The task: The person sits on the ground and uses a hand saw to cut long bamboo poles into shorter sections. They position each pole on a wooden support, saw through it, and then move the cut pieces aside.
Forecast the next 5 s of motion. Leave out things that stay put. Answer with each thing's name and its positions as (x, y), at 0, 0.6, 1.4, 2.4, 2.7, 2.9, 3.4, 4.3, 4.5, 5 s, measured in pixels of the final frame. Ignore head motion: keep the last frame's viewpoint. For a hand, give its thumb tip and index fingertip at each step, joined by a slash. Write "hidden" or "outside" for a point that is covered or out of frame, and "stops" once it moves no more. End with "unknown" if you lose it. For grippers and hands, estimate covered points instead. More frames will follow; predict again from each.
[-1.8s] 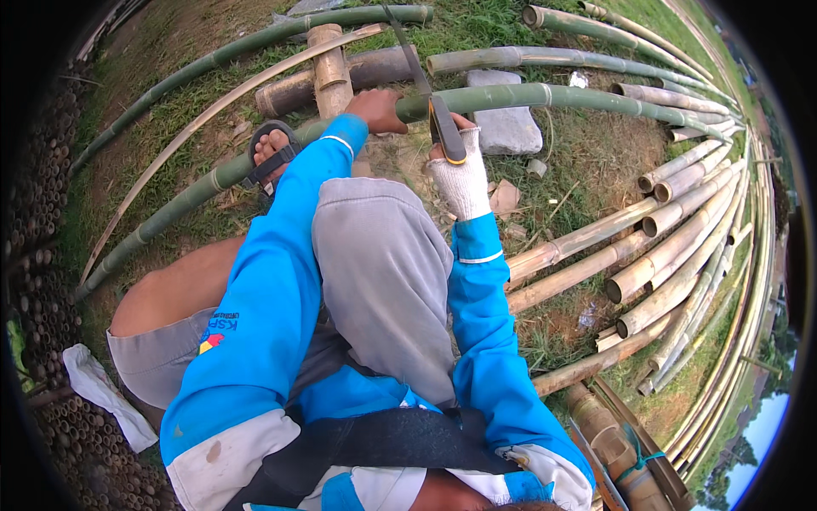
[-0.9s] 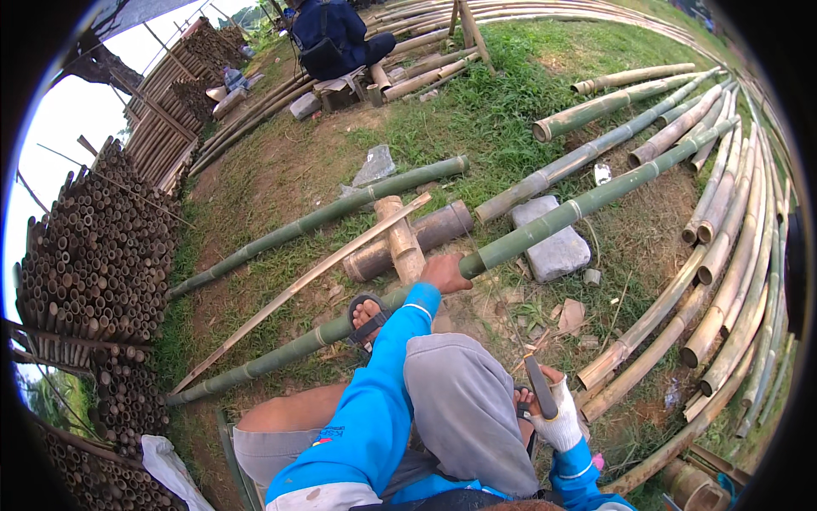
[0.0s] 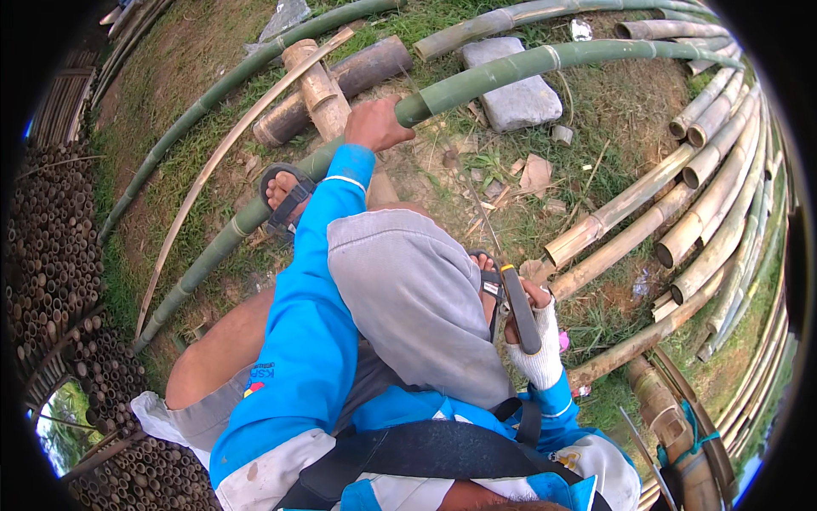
hand saw with black and orange handle: (495, 249) (498, 263) (488, 223) (446, 117) (496, 237) (454, 128) (496, 235) (434, 89) (451, 140) (443, 123)
long green bamboo pole: (536, 61) (542, 60) (526, 64) (533, 61) (519, 62) (539, 61) (533, 61) (550, 67) (544, 60) (559, 63)
left hand: (411, 133)/(399, 109) (410, 133)/(400, 109) (413, 129)/(405, 108) (413, 125)/(408, 103) (410, 132)/(403, 113) (416, 126)/(410, 105) (412, 131)/(405, 95) (421, 125)/(416, 94) (411, 125)/(403, 91) (414, 125)/(405, 93)
right hand: (502, 321)/(521, 280) (503, 343)/(524, 304) (501, 302)/(515, 265) (471, 188)/(475, 150) (509, 317)/(523, 288) (471, 193)/(477, 160) (513, 321)/(526, 284) (454, 147)/(463, 113) (470, 204)/(478, 167) (460, 188)/(466, 147)

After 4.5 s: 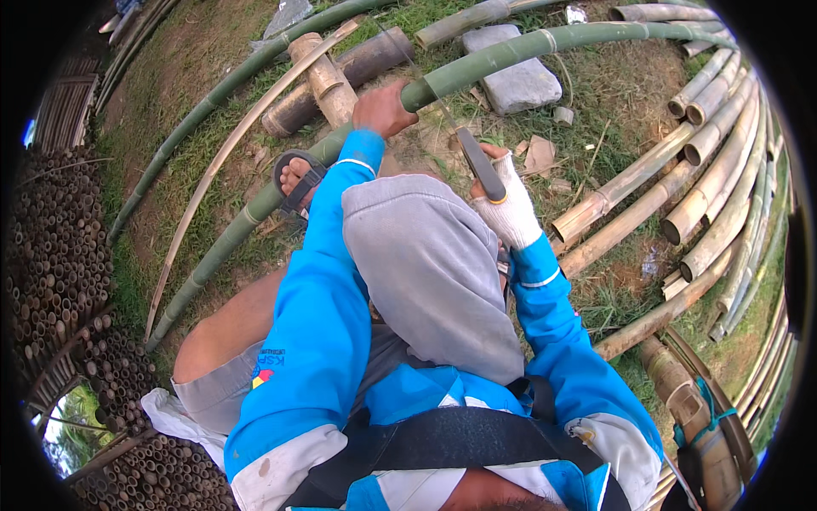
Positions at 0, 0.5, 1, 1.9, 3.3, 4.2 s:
hand saw with black and orange handle: (453, 125) (447, 109) (500, 215) (497, 217) (504, 197) (504, 197)
long green bamboo pole: (536, 43) (547, 44) (544, 43) (542, 37) (588, 49) (588, 49)
green bamboo section: hidden hidden hidden hidden (232, 241) (220, 204)
left hand: (415, 113)/(405, 82) (417, 113)/(407, 84) (470, 94)/(470, 58) (467, 93)/(460, 63) (233, 246)/(241, 240) (190, 216)/(204, 212)
right hand: (475, 185)/(480, 148) (464, 170)/(468, 130) (502, 279)/(517, 234) (527, 281)/(533, 265) (464, 79)/(464, 75) (534, 59)/(524, 62)

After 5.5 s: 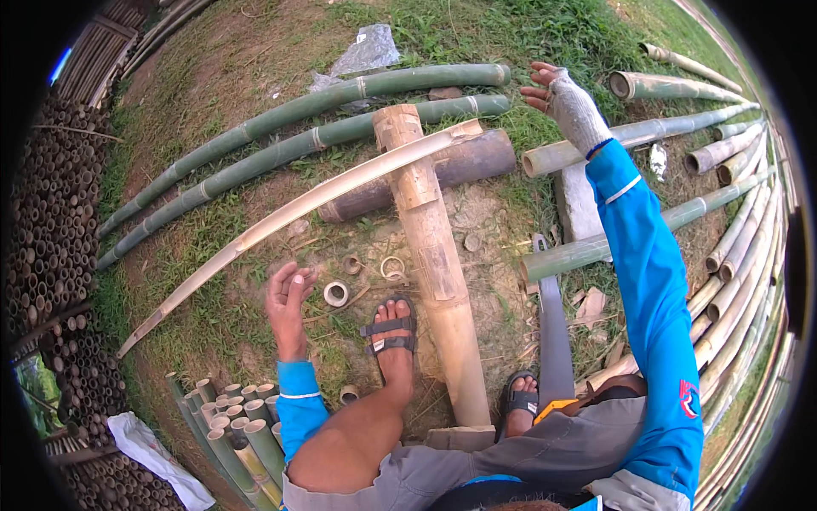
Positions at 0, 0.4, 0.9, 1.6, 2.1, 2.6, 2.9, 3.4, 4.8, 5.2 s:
long green bamboo pole: (677, 217) (677, 217) (681, 211) (625, 238) (566, 244) (458, 268) (415, 281) (380, 296) (358, 294) (361, 295)
long pale split bamboo strip: (294, 211) (294, 211) (294, 211) (294, 211) (294, 211) (294, 211) (294, 211) (294, 211) (238, 244) (256, 293)
left hand: (298, 276)/(294, 264) (331, 276)/(328, 264) (469, 280)/(474, 262) (456, 320)/(440, 266) (349, 310)/(354, 293) (228, 345)/(236, 338) (271, 326)/(287, 312) (238, 333)/(254, 324) (265, 328)/(279, 317) (250, 346)/(245, 359)
right hand: (543, 71)/(532, 67) (596, 233)/(601, 217) (634, 217)/(627, 228) (619, 233)/(601, 231) (637, 216)/(610, 212) (584, 224)/(561, 227) (516, 315)/(497, 302) (581, 270)/(572, 246) (456, 166)/(416, 136) (481, 234)/(453, 213)

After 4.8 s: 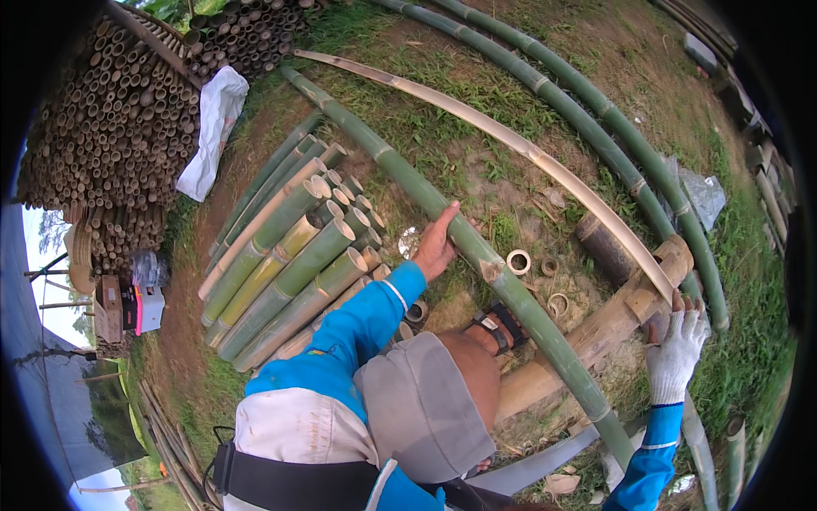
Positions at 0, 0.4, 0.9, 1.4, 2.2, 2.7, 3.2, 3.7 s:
long green bamboo pole: (492, 268) (490, 272) (488, 287) stops
long pale split bamboo strip: (517, 143) (484, 180) (460, 224) (492, 232) (540, 315) (528, 312) (516, 305) (515, 288)
left hand: (454, 203)/(464, 211) (426, 192)/(399, 189) (437, 169)/(442, 177) (458, 174)/(465, 185) (456, 186)/(461, 199) (441, 200)/(438, 221) (423, 169)/(426, 175) (429, 171)/(410, 171)
right hand: (662, 330)/(680, 291) (622, 375)/(634, 347) (606, 431)/(618, 411) (615, 438)/(638, 402) (620, 429)/(633, 412) (608, 438)/(622, 424) (594, 427)/(607, 415) (605, 436)/(620, 424)

